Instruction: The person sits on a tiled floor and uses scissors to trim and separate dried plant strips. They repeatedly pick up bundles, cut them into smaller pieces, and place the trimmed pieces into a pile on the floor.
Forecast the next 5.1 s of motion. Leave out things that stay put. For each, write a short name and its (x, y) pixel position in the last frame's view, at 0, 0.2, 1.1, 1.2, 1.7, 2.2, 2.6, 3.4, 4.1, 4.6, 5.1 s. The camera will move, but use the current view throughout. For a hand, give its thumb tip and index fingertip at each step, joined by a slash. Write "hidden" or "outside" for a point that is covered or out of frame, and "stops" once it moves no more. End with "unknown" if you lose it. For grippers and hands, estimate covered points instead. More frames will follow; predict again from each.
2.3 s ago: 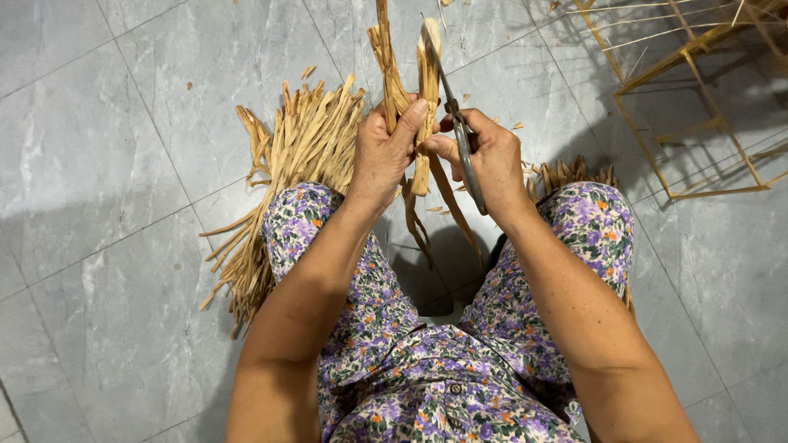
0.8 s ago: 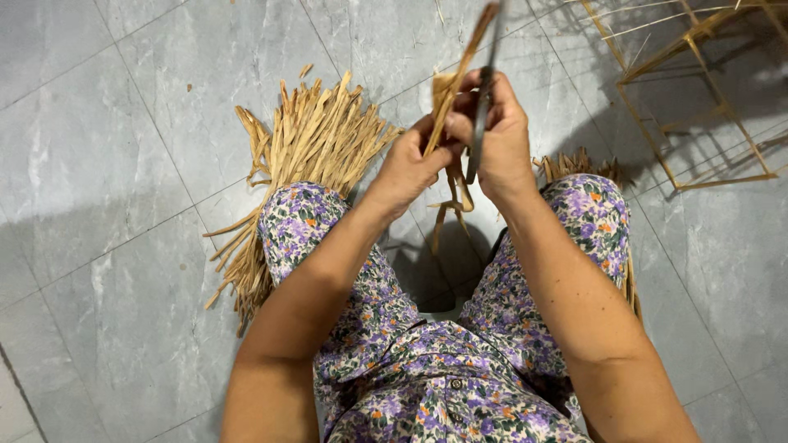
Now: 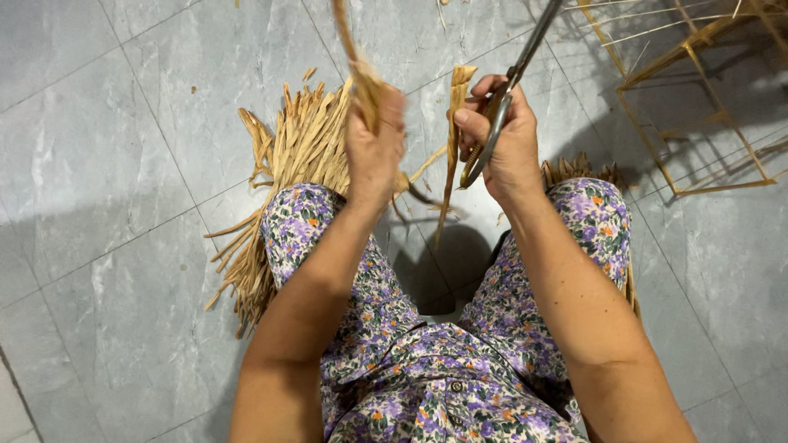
metal scissors: (508, 86) (500, 88) (441, 120) (441, 120) (441, 124) (439, 123) (488, 95) (518, 81) (476, 106) (459, 112) (443, 126)
bunch of dried plant strips: (369, 105) (414, 125) (389, 131) (390, 132) (391, 132) (389, 130) (398, 133) (448, 128) (396, 123) (393, 130) (387, 131)
left hand: (397, 98)/(398, 104) (442, 123)/(433, 111) (400, 99)/(410, 102) (402, 100)/(411, 103) (405, 100)/(411, 103) (402, 97)/(413, 102) (415, 104)/(430, 101) (451, 146)/(449, 129) (427, 113)/(421, 108) (424, 117)/(418, 113) (417, 109)/(411, 104)
right hand: (459, 114)/(477, 92) (451, 115)/(472, 93) (415, 164)/(445, 109) (414, 163)/(443, 108) (413, 163)/(433, 118) (415, 158)/(432, 129) (440, 130)/(458, 107) (461, 105)/(491, 72) (435, 139)/(452, 107) (425, 147)/(447, 107) (416, 160)/(438, 123)

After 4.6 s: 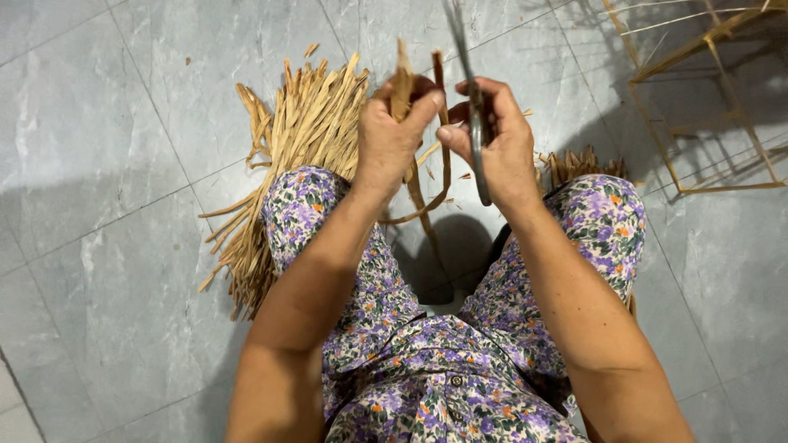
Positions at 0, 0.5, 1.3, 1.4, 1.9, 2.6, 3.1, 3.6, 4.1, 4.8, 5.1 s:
metal scissors: (474, 98) (457, 112) (480, 97) (490, 100) (506, 106) (508, 96) (498, 91) (556, 41) (564, 42) (509, 63) (513, 62)
bunch of dried plant strips: (404, 113) (397, 114) (334, 86) (315, 97) (162, 163) (317, 149) (323, 122) (449, 84) (440, 90) (451, 90) (454, 86)
left hand: (437, 102)/(431, 96) (431, 93)/(425, 87) (341, 64)/(348, 66) (296, 62)/(301, 66) (158, 53)/(157, 65) (340, 163)/(320, 146) (339, 146)/(318, 129) (443, 121)/(444, 95) (481, 90)/(479, 72) (481, 87)/(480, 78) (471, 77)/(468, 80)
right hand: (437, 134)/(462, 92) (427, 147)/(451, 108) (454, 120)/(475, 86) (464, 114)/(482, 82) (479, 111)/(494, 83) (486, 123)/(501, 94) (479, 119)/(492, 89) (512, 73)/(541, 35) (505, 80)/(533, 58) (476, 99)/(498, 64) (475, 101)/(497, 66)

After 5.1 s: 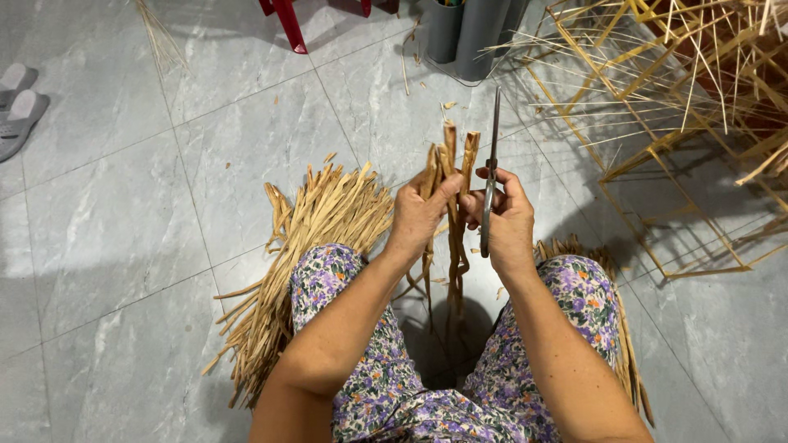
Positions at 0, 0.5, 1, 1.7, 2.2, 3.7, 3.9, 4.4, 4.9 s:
metal scissors: (491, 170) (480, 177) (480, 192) (470, 190) (490, 186) (514, 189) (508, 187) (488, 195) (471, 198)
bunch of dried plant strips: (446, 187) (440, 186) (434, 191) (437, 192) (435, 192) (418, 195) (427, 196) stops
left hand: (459, 180)/(457, 183) (456, 181)/(454, 174) (451, 186)/(449, 184) (454, 189)/(451, 182) (454, 187)/(452, 184) (435, 176)/(441, 176) (446, 184)/(445, 186) (451, 188)/(446, 191) (453, 195)/(450, 197)
right hand: (463, 198)/(480, 172) (458, 202)/(474, 175) (454, 221)/(479, 181) (445, 222)/(465, 189) (453, 213)/(473, 189) (472, 211)/(491, 186) (468, 208)/(487, 187) (456, 212)/(476, 186) (447, 220)/(465, 191)

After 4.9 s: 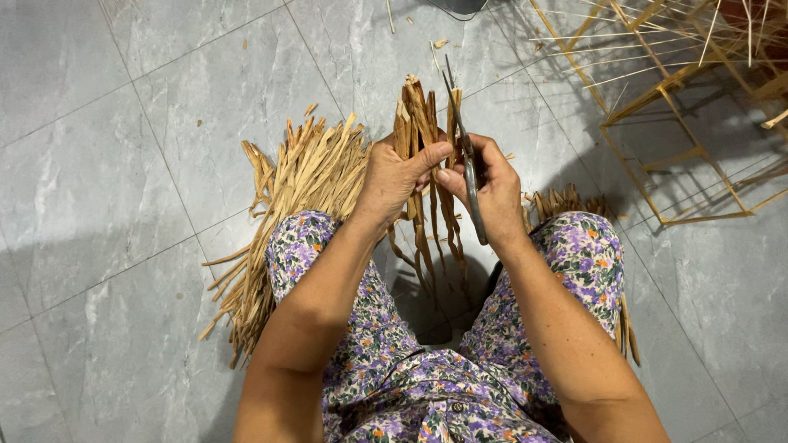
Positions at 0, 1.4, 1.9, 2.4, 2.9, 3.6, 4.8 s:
metal scissors: (465, 148) (491, 133) (503, 128) (527, 124) (520, 127) (470, 147) (472, 147)
bunch of dried plant strips: (422, 150) (443, 159) (433, 180) (414, 152) (429, 173) (405, 158) (409, 159)
left hand: (445, 146)/(443, 148) (451, 174)/(447, 177) (460, 177)/(458, 166) (437, 137)/(446, 139) (469, 178)/(451, 161) (438, 145)/(436, 143) (437, 141)/(437, 133)
right hand: (440, 174)/(459, 140) (457, 149)/(486, 122) (459, 151)/(479, 126) (473, 148)/(498, 118) (467, 150)/(494, 121) (439, 169)/(460, 136) (444, 161)/(455, 153)

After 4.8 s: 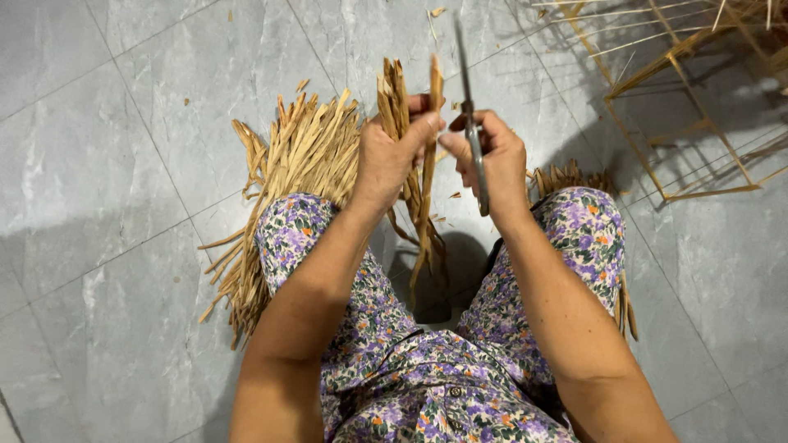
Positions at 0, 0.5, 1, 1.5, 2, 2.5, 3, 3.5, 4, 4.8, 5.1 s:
metal scissors: (470, 121) (493, 124) (495, 131) (498, 124) (498, 105) (540, 90) (480, 102) (491, 108) (488, 108) (458, 98) (421, 113)
bunch of dried plant strips: (404, 135) (309, 142) (299, 193) (291, 230) (370, 148) (433, 152) (442, 90) (426, 92) (432, 96) (423, 101) (374, 84)
single dried plant strip: (400, 187) (400, 187) (400, 187) (415, 163) (405, 92) hidden hidden hidden hidden hidden hidden
left hand: (434, 115)/(434, 107) (235, 92)/(243, 100) unknown
right hand: (441, 136)/(453, 128) (462, 127)/(471, 127) (460, 131)/(472, 133) (469, 136)/(474, 129) (458, 128)/(479, 106) (491, 103)/(512, 84) (447, 138)/(466, 109) (455, 145)/(484, 99) (451, 143)/(476, 106) (418, 148)/(448, 99) (400, 153)/(425, 112)

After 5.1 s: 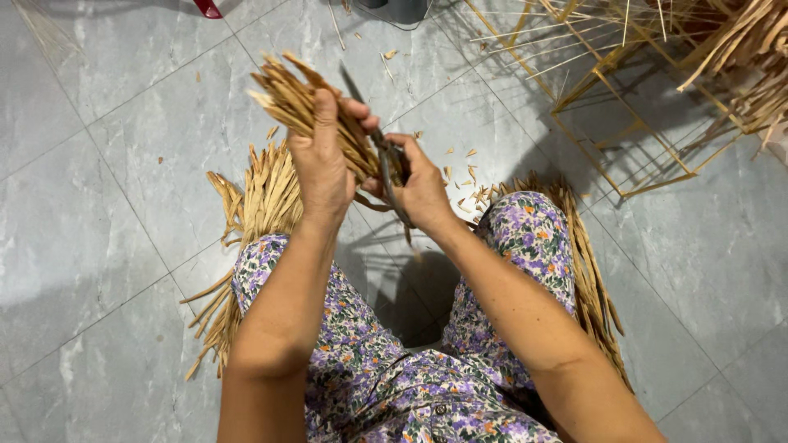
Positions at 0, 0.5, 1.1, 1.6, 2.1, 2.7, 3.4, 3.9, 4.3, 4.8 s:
metal scissors: (380, 145) (399, 145) (397, 141) (515, 148) (559, 205) (588, 242) (603, 244) (565, 127) (411, 99) (486, 101)
bunch of dried plant strips: (326, 123) (249, 136) (353, 129) (493, 134) (549, 208) (581, 252) (568, 268) (568, 268) hidden hidden
left hand: (323, 98)/(339, 100) (250, 89)/(260, 89) (387, 131)/(381, 90) (445, 194)/(445, 158) (402, 200)/(399, 155) (408, 195)/(402, 162) (362, 137)/(343, 138) unknown
right hand: (366, 183)/(384, 144) (382, 176)/(399, 144) (380, 163)/(385, 142) (482, 123)/(482, 117) unknown

